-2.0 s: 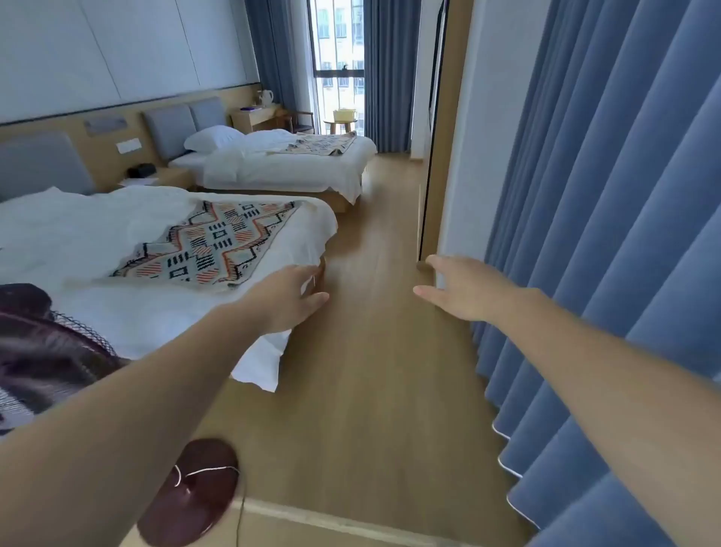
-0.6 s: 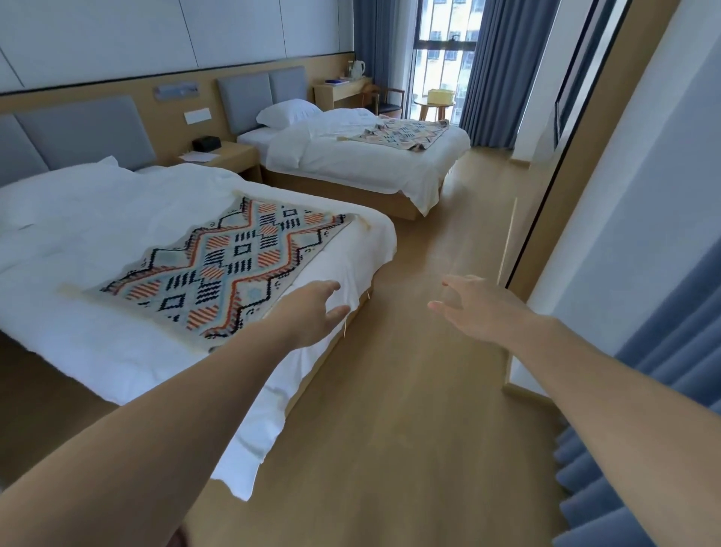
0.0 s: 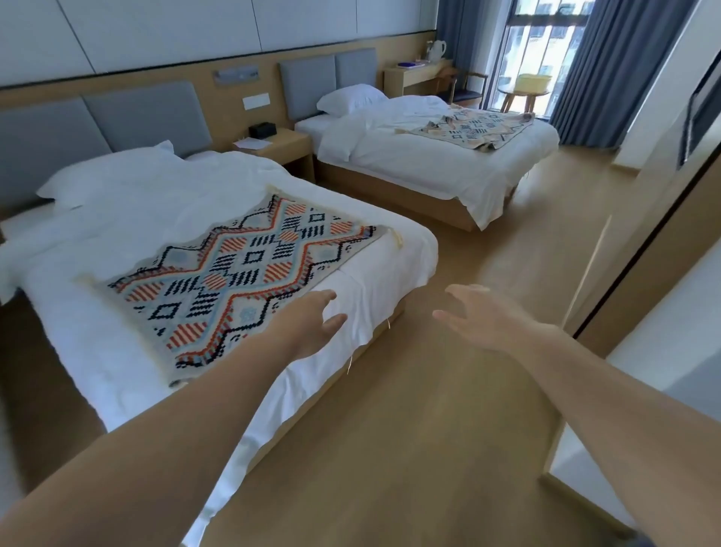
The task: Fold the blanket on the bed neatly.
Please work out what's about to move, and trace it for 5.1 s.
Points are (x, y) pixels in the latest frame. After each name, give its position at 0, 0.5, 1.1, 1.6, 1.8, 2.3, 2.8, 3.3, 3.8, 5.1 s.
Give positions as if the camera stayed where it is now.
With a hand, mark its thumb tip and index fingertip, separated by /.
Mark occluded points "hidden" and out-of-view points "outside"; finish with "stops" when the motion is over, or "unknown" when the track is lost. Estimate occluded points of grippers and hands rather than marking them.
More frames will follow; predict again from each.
patterned woven blanket with tassels: (241, 266) (241, 266) (241, 266) (241, 266) (241, 266) (241, 266) (241, 266) (241, 266) (241, 266) (277, 258)
left hand: (345, 312)/(333, 288) (366, 262)/(351, 249) (346, 206)/(335, 201) (344, 191)/(331, 189) (347, 181)/(337, 183) (326, 181)/(312, 181) (303, 191)/(292, 190) (290, 222)/(277, 222) (288, 235)/(274, 233) (259, 208)/(259, 206)
right hand: (434, 308)/(447, 289) (429, 248)/(434, 236) (384, 187)/(388, 183) (375, 174)/(376, 176) (379, 166)/(377, 167) (353, 166)/(353, 169) (330, 185)/(329, 187) (307, 221)/(300, 215) (274, 206)/(270, 201) (310, 176)/(307, 177)

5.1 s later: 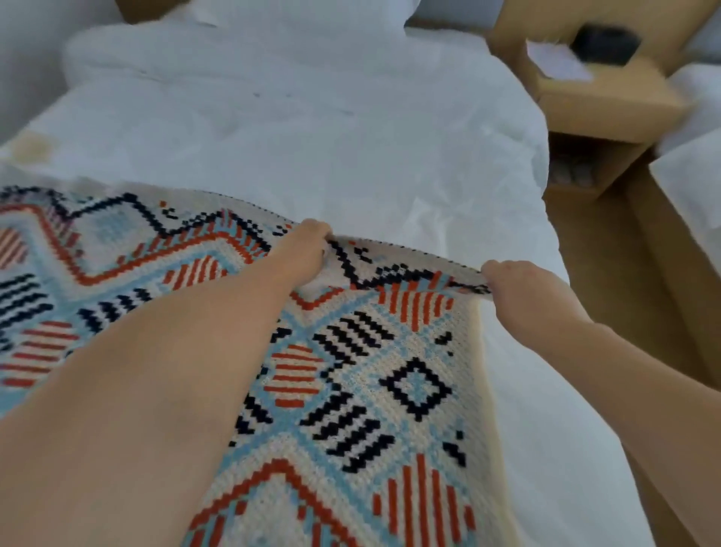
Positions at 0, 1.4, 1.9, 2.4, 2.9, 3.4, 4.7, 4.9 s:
patterned woven blanket with tassels: (270, 367) (209, 444) (204, 458) (192, 462) (176, 465) (176, 465) (163, 419) (155, 420)
left hand: (312, 249)/(326, 238) outside outside outside outside unknown
right hand: (512, 286)/(494, 286) outside outside outside outside unknown

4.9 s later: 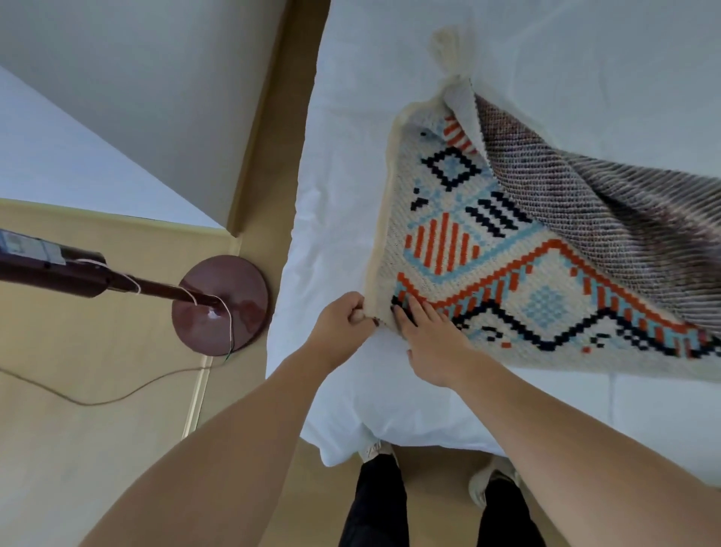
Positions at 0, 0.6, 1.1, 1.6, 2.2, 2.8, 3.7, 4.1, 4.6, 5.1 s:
patterned woven blanket with tassels: (569, 246) (564, 243) (552, 242) (551, 225) (527, 249) (563, 245) (583, 261) (595, 265) (586, 260) (596, 275)
left hand: (371, 323)/(368, 321) (394, 306)/(385, 272) (458, 233)/(444, 203) (435, 133)/(484, 99) (419, 152)/(416, 157) (361, 245)/(361, 250) (372, 352)/(370, 338) (629, 373)/(622, 334) (650, 358)/(663, 325) outside/(717, 316)
right hand: (412, 341)/(396, 299) (423, 314)/(422, 280) (489, 187)/(500, 157) (495, 167)/(477, 134) (550, 225)/(544, 198) (619, 286)/(608, 267) (625, 387)/(607, 359) (718, 384)/(720, 361) outside outside

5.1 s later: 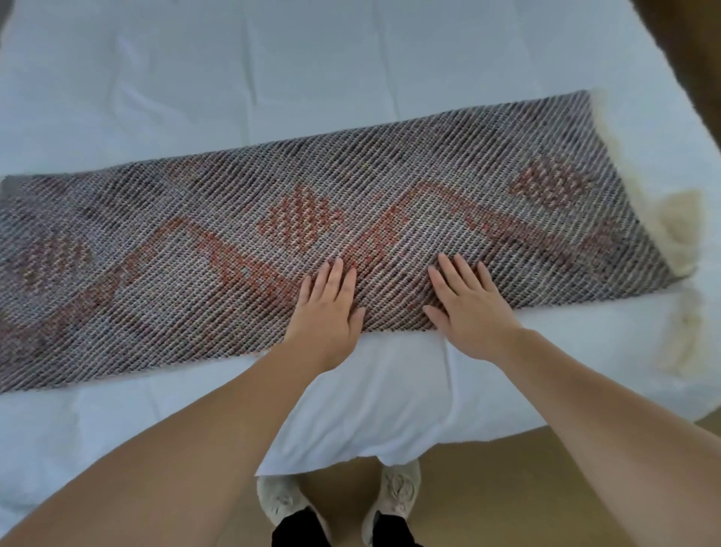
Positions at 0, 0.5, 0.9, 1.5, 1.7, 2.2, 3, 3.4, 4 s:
patterned woven blanket with tassels: (321, 237) (321, 237) (321, 237) (388, 250) (382, 253) (365, 244) (321, 214) (184, 246) (132, 229)
left hand: (363, 301)/(350, 263) (442, 276)/(416, 235) (519, 218)/(487, 184) (670, 220)/(606, 188) (657, 215)/(603, 181) (616, 220)/(607, 203) (518, 295)/(508, 240) (102, 401)/(152, 331) outside
right hand: (428, 302)/(432, 262) (514, 236)/(537, 200) (548, 175)/(565, 139) (571, 105)/(562, 68) (570, 100)/(566, 100) (617, 39)/(603, 38) outside outside outside

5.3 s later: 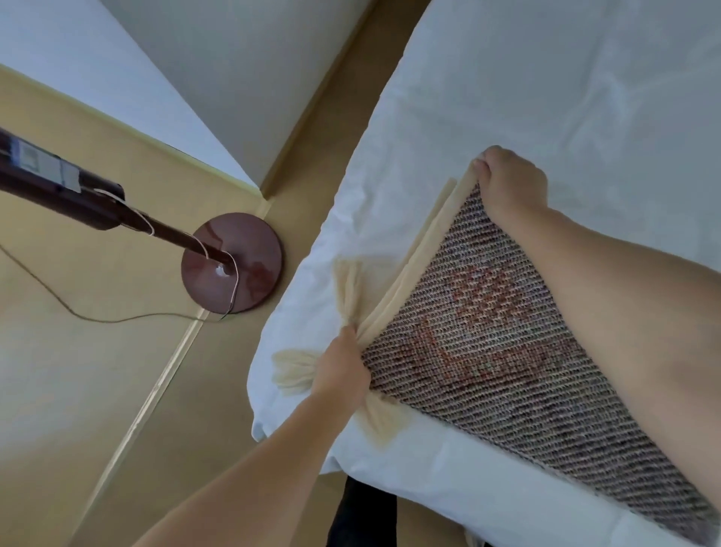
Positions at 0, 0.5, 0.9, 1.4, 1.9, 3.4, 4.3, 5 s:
patterned woven blanket with tassels: (513, 367) (506, 352) (535, 345) (535, 345) (535, 345) (524, 344) (474, 324) (473, 316)
left hand: (345, 357)/(355, 335) (345, 359)/(348, 322) (442, 343)/(418, 300) (573, 337)/(553, 288) (618, 397)/(600, 343) (529, 380)/(502, 333) (411, 284)/(405, 248) (482, 236)/(479, 196)
right hand: (484, 153)/(486, 162) (458, 171)/(468, 166) (469, 235)/(496, 201) (654, 305)/(690, 277) (676, 365)/(718, 349) (560, 266)/(577, 250) (465, 227)/(476, 215) (513, 249)/(561, 234)

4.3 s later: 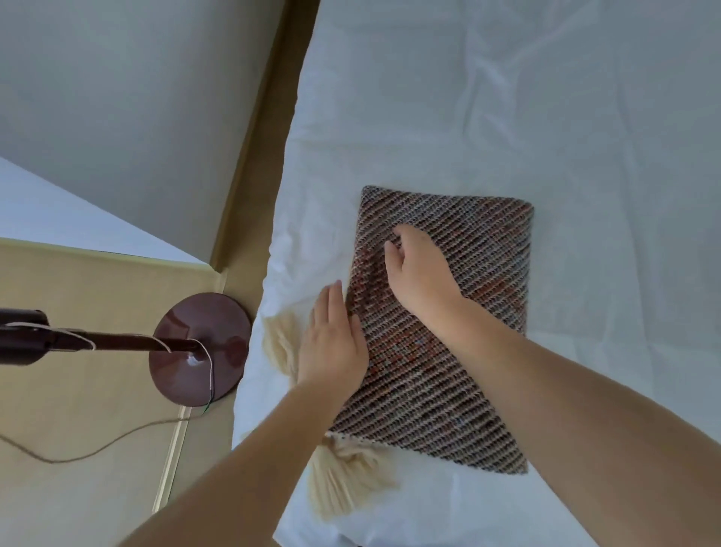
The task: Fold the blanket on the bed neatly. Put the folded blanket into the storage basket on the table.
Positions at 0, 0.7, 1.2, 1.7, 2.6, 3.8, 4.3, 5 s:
left hand: (354, 314)/(337, 279) (414, 241)/(399, 204) (398, 321)/(377, 277) (385, 282)/(365, 277) unknown
right hand: (387, 238)/(398, 223) (447, 243)/(489, 214) (454, 379)/(504, 355) (488, 297)/(510, 292) unknown

